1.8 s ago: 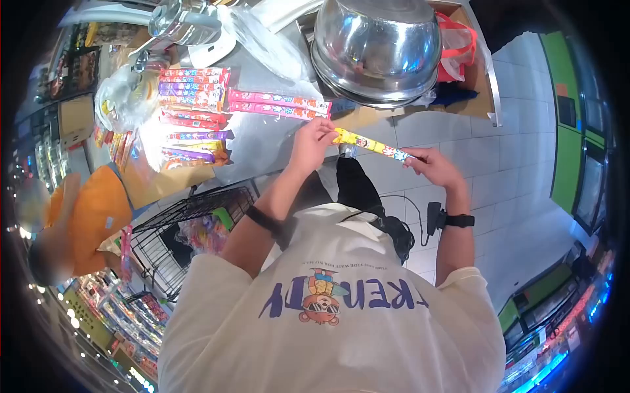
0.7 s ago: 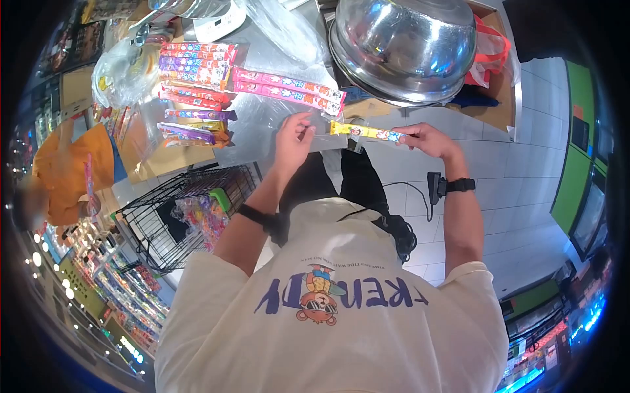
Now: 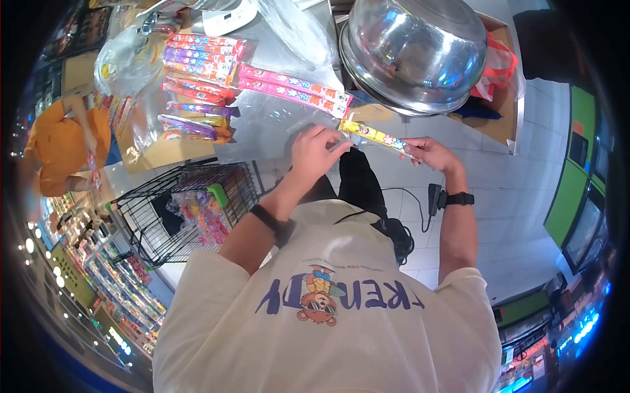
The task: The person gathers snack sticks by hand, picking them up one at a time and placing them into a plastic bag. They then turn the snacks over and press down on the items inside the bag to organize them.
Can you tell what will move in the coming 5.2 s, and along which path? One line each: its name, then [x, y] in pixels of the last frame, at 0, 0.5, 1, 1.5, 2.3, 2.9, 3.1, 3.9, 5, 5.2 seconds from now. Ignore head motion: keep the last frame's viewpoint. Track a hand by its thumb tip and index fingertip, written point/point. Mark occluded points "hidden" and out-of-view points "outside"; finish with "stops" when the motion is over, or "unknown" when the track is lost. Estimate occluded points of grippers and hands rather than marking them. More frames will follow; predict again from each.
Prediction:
yellow snack stick: [378, 138] [376, 136] [359, 139] [318, 112] [296, 105] [289, 104] stops
yellow-orange snack stick: [200, 121] [200, 121] [200, 121] [200, 121] [200, 121] [200, 121] [200, 121] [200, 121] [182, 126] [234, 132]
left hand: [346, 145]/[336, 139] [348, 141]/[340, 130] [348, 144]/[340, 138] [346, 142]/[341, 141] [338, 145]/[335, 139] [339, 152]/[333, 149] [281, 111]/[261, 99] [273, 117]/[256, 102] [191, 121]/[199, 120] [215, 130]/[230, 124]
right hand: [405, 148]/[396, 143] [411, 160]/[408, 147] [389, 159]/[382, 146] [352, 135]/[348, 120] [338, 121]/[339, 116] [333, 124]/[344, 118] [335, 128]/[345, 123] [337, 113]/[345, 103] [215, 135]/[220, 122] [233, 174]/[243, 166]

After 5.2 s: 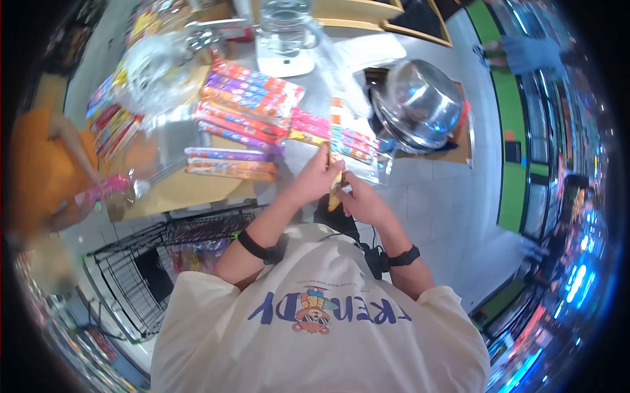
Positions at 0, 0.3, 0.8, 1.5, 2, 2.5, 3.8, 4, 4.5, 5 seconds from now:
yellow-orange snack stick: [336, 157] [407, 188] [415, 189] [400, 174] [377, 171] [355, 163] [337, 158] [333, 156] [335, 155] [326, 155]
left hand: [334, 150]/[337, 150] [387, 199]/[389, 192] [368, 169]/[367, 166] [329, 168]/[329, 153] [331, 170]/[329, 154] [321, 169]/[314, 148] [307, 165]/[294, 142] [312, 173]/[310, 150] [314, 179]/[319, 158] [312, 182]/[319, 164]
right hand: [337, 192]/[338, 188] [434, 181]/[432, 174] [443, 191]/[438, 189] [429, 172]/[422, 171] [410, 174]/[403, 171] [389, 170]/[384, 170] [377, 172]/[378, 171] [372, 167]/[375, 166] [374, 168]/[377, 167] [373, 170]/[369, 159]

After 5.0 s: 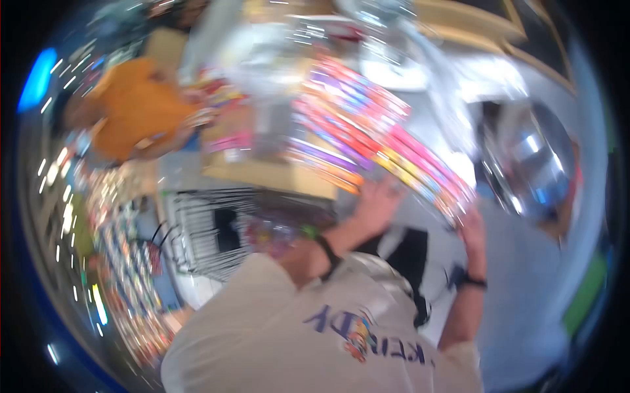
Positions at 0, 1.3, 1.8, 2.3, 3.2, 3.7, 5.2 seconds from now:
purple snack stick: [323, 157] [323, 157] [317, 151] [321, 152] [335, 155] [464, 268] [482, 255]
left hand: [389, 208]/[402, 192] [323, 178]/[326, 167] [321, 180]/[320, 163] [315, 167]/[310, 156] [322, 157]/[322, 144] [444, 283]/[451, 275] [468, 225]/[470, 228]
right hand: [458, 217]/[460, 203] [420, 212]/[423, 199] [339, 173]/[347, 161] [347, 174]/[352, 167] [359, 177]/[358, 164] [496, 247]/[495, 235] [506, 285]/[502, 280]

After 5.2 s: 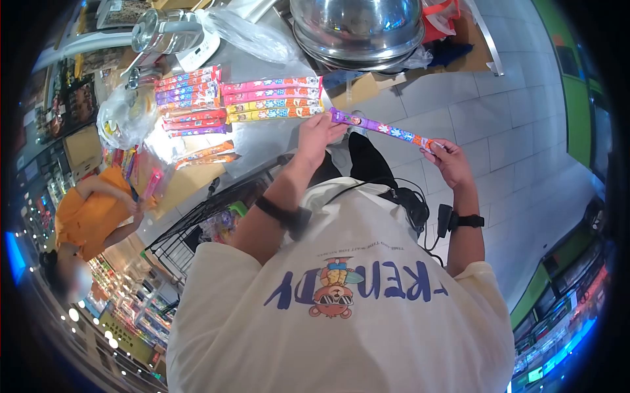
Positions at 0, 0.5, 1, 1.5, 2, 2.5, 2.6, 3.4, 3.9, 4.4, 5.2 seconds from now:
purple snack stick: [386, 129] [393, 117] [375, 122] [370, 119] [367, 119] [368, 118] [368, 119] [365, 120] [368, 120] [362, 109] [362, 120]
left hand: [329, 113]/[337, 114] [298, 117]/[299, 119] [293, 128]/[291, 121] [329, 146]/[334, 130] [320, 128]/[317, 121] [317, 120]/[318, 117] [319, 120]/[318, 116] [339, 139]/[341, 126] [305, 115]/[307, 98] [323, 134]/[317, 118] [324, 134]/[313, 114]
right hand: [435, 142]/[429, 140] [438, 130]/[433, 128] [420, 121]/[415, 120] [412, 117]/[408, 115] [410, 122]/[408, 119] [410, 121]/[408, 119] [409, 120]/[403, 116] [406, 117]/[399, 114] [410, 118]/[401, 117] [408, 108]/[400, 107] [396, 120]/[387, 113]

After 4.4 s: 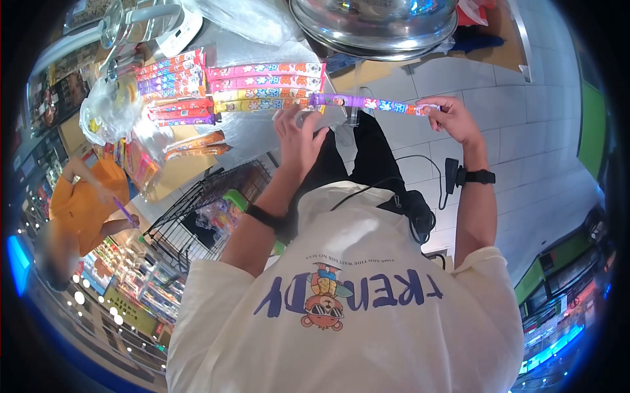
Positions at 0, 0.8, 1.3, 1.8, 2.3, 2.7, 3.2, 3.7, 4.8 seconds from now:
purple snack stick: [372, 104] [371, 119] [365, 122] [354, 121] [337, 121] [334, 121] [336, 119] [333, 123] [311, 122]
left hand: [324, 129]/[318, 113] [326, 130]/[312, 109] [326, 144]/[322, 137] [328, 129]/[332, 128] [334, 127]/[335, 127] [335, 127]/[335, 126] [284, 117]/[270, 104] [313, 123]/[277, 102] [312, 129]/[304, 126]
right hand: [427, 108]/[417, 104] [412, 122]/[402, 113] [406, 129]/[398, 121] [399, 130]/[390, 122] [380, 126]/[372, 116] [377, 127]/[364, 118] [376, 122]/[366, 116] [368, 126]/[357, 119] [353, 128]/[345, 123]

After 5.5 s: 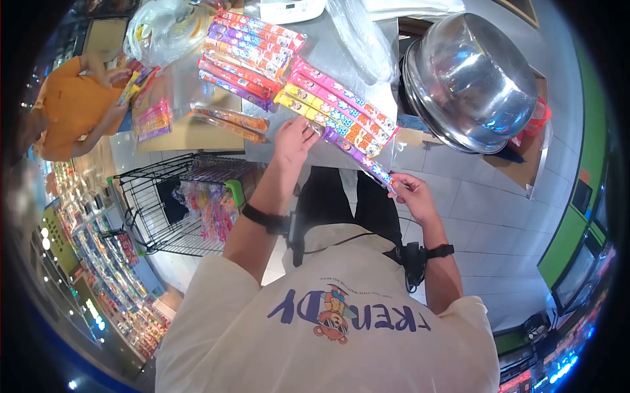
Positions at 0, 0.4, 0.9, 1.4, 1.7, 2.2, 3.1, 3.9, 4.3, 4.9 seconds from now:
purple snack stick: [362, 160] [370, 156] [344, 146] [342, 145] [341, 143] [330, 139] [330, 137] [323, 139] [327, 136] [323, 134]
left hand: [304, 117]/[304, 117] [306, 107]/[308, 105] [315, 120]/[318, 115] [322, 127]/[319, 119] [321, 127]/[320, 117] [322, 127]/[320, 119] [309, 121]/[315, 118] [317, 125]/[317, 119] [326, 130]/[321, 121] [339, 131]/[322, 123]
right hand: [394, 183]/[390, 177] [411, 177]/[404, 174] [380, 171]/[377, 164] [385, 174]/[391, 163] [386, 171]/[398, 159] [370, 166]/[391, 152] [367, 165]/[390, 157] [359, 173]/[378, 167] [366, 161]/[385, 154] [376, 170]/[389, 162]

